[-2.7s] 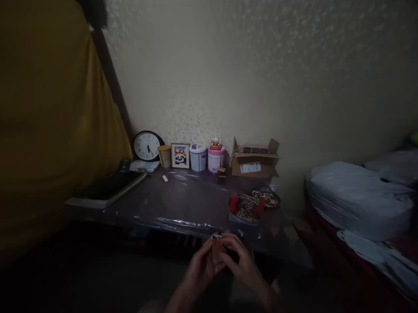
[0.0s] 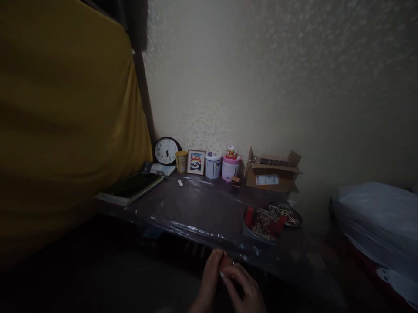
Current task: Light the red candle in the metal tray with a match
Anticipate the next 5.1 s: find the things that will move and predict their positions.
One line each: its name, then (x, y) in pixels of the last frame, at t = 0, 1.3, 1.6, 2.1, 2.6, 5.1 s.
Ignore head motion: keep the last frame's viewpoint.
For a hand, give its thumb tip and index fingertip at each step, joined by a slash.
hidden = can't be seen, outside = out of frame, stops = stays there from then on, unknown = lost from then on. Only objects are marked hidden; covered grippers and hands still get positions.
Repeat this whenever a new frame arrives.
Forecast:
small brown matchbox: (227, 264) (236, 259) (237, 259) (237, 257) (237, 256) (231, 250)
right hand: (226, 277)/(222, 278) (244, 260)/(241, 258) (246, 259)/(242, 257) stops

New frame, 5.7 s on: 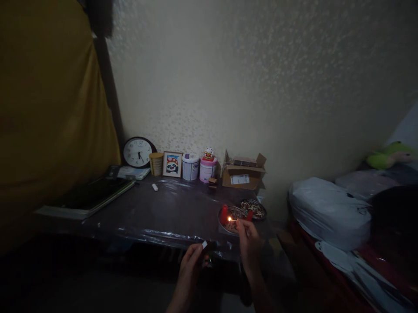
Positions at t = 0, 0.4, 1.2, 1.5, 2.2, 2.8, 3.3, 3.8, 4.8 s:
wooden matchstick: (234, 221) (232, 215) (230, 207) (229, 207) (229, 207) (229, 207) (285, 210) (269, 219) (227, 243)
right hand: (239, 223)/(237, 223) (237, 216)/(236, 216) (234, 208)/(234, 209) (233, 208)/(233, 209) (232, 208)/(232, 209) (233, 209)/(234, 210) (284, 206)/(275, 215) (272, 220)/(273, 222) (234, 241)/(232, 247)

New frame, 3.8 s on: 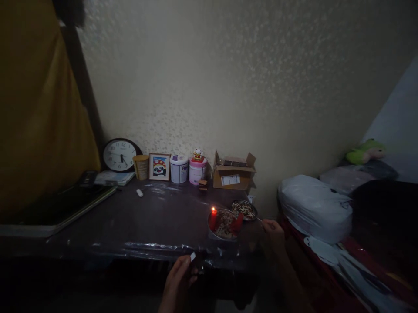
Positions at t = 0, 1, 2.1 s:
small brown matchbox: (196, 259) (201, 263) (196, 268)
wooden matchstick: (260, 220) (217, 251) hidden
left hand: (189, 257)/(192, 260) (195, 263)/(196, 265) unknown
right hand: (262, 220)/(263, 222) (224, 249)/(222, 255) (198, 276)/(198, 266)

